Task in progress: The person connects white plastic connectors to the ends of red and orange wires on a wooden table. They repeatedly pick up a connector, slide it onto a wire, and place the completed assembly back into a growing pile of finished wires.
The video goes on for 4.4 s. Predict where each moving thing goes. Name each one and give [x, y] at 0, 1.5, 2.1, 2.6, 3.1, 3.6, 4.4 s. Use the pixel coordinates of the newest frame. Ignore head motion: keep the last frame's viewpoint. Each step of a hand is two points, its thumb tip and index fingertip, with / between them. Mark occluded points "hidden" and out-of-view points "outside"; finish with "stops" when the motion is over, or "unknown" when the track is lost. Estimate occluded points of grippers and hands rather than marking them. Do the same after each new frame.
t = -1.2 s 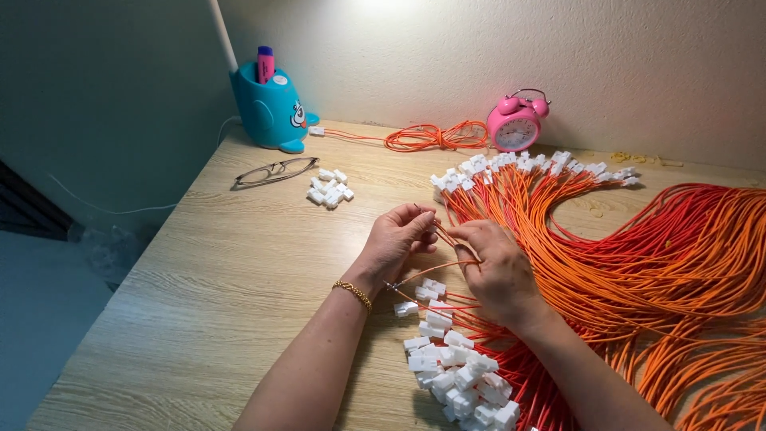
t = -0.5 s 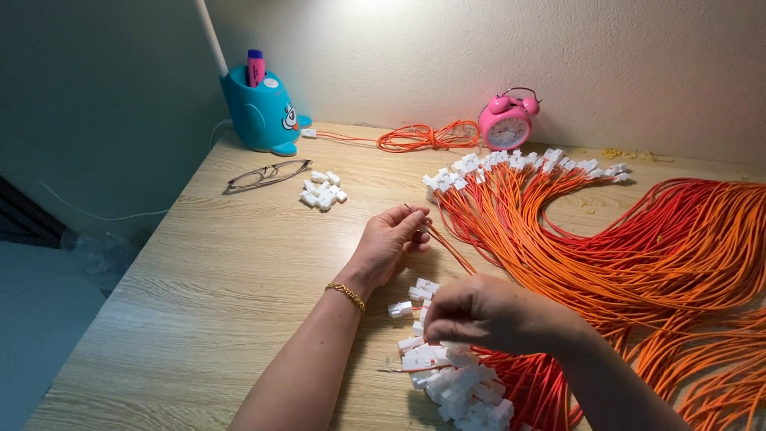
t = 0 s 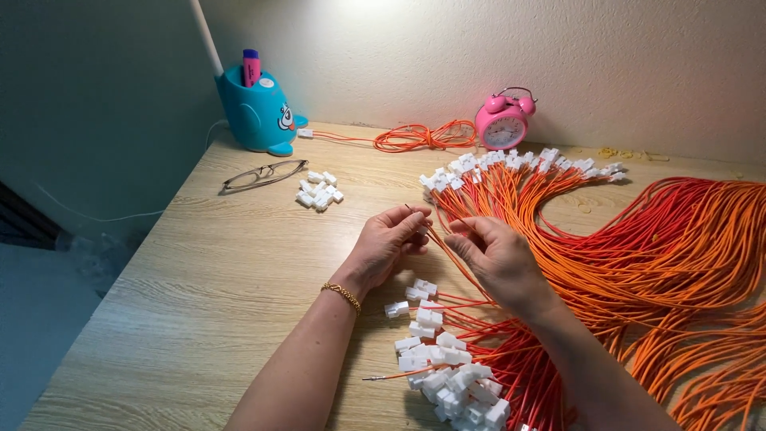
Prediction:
red wire with metal terminal: [448, 253] [453, 256] [455, 249] [454, 236] [455, 237] stops
red-orange wires with metal terminals: [449, 245] [483, 201] [463, 231] [470, 203] [475, 202] [470, 207] [471, 208]
right hand: [444, 236]/[448, 231] [473, 219]/[473, 225] [446, 240]/[447, 241] [460, 232]/[463, 234] [465, 232]/[468, 236] [464, 238]/[466, 244] [467, 235]/[476, 253]

